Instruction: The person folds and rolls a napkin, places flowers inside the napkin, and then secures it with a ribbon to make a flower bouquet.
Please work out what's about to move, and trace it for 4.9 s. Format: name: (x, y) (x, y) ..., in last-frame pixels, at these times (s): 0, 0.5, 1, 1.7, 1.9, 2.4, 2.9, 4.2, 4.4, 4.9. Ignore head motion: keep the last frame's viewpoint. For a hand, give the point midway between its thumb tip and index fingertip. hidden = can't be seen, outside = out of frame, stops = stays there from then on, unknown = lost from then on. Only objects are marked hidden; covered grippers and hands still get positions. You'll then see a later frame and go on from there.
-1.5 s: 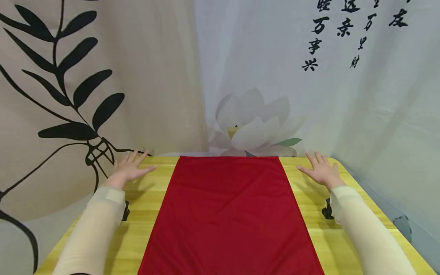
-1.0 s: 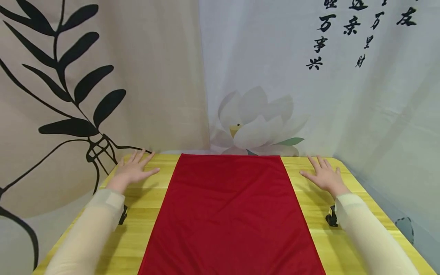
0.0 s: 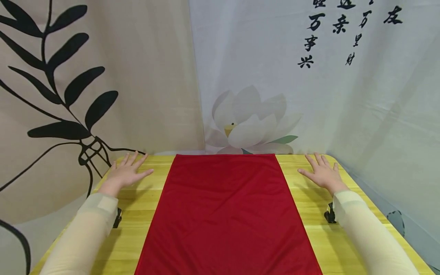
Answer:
right hand: (298, 162) (293, 163) (285, 170) (269, 191) (265, 199) (259, 217) (265, 252) (296, 272) (296, 269) (294, 252)

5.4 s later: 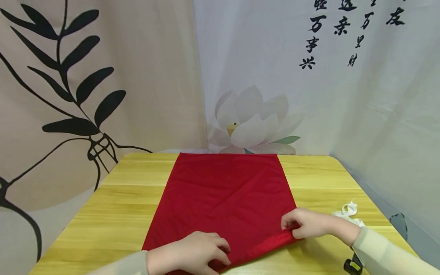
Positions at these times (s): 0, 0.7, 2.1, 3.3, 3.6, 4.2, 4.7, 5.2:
red cloth napkin: (228, 208) (228, 205) (224, 200) (222, 197) (222, 196) (219, 195) stops
left hand: (221, 270) (224, 262) (217, 243) (206, 226) (204, 225) (200, 220) (196, 217) (193, 213)
right hand: (286, 232) (288, 214) (277, 188) (258, 169) (251, 164) (243, 160) (237, 157) (230, 153)

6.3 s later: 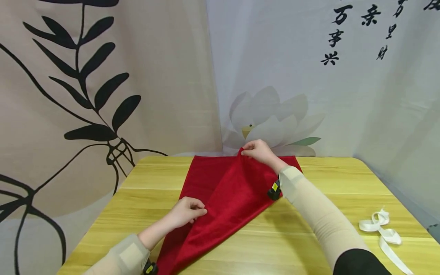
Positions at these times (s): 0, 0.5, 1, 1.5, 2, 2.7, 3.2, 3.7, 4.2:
red cloth napkin: (228, 199) (224, 198) (222, 196) (218, 192) (214, 189) (207, 190) (204, 189) (203, 188) (200, 187)
left hand: (203, 212) (198, 210) (196, 208) (193, 206) (190, 204) (186, 206) (182, 204) (178, 203) (176, 205)
right hand: (238, 153) (233, 153) (230, 151) (225, 150) (221, 148) (213, 148) (209, 148) (206, 149) (201, 155)

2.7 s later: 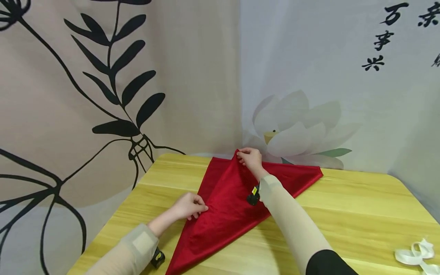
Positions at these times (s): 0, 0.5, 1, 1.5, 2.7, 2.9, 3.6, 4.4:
red cloth napkin: (233, 201) (230, 199) (228, 198) (225, 196) (224, 192) (223, 192) (233, 199) (233, 199)
left hand: (202, 209) (199, 207) (195, 206) (193, 207) (190, 206) (190, 206) (190, 208) (202, 229)
right hand: (233, 152) (229, 151) (225, 151) (220, 157) (216, 161) (214, 162) (215, 161) (212, 203)

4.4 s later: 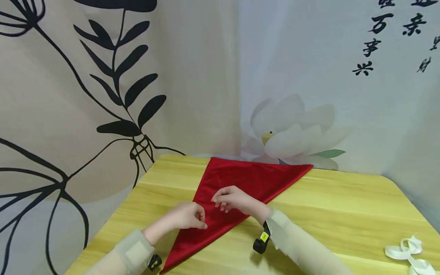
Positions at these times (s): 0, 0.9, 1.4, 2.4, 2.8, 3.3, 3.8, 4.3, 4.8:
red cloth napkin: (234, 183) (234, 183) (234, 183) (223, 195) stops
left hand: (200, 225) (178, 252) (177, 247) (180, 245) (180, 240) (172, 243) (176, 238) (185, 236) (178, 235)
right hand: (210, 200) (193, 237) (185, 254) (185, 257) (187, 250) (188, 246) (185, 245) (188, 243) (190, 239)

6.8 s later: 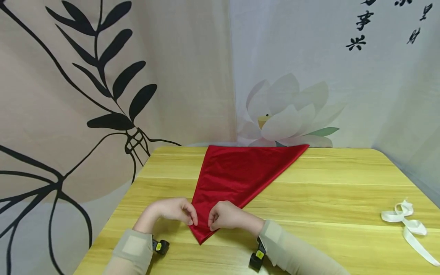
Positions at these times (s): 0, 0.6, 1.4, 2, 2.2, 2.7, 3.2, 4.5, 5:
left hand: (190, 224) (190, 226) (189, 225) (200, 215) (203, 213) (210, 205) (213, 204) (210, 197) (201, 196)
right hand: (207, 228) (208, 228) (207, 229) (205, 233) (209, 230) (217, 219) (217, 214) (228, 214) (229, 214)

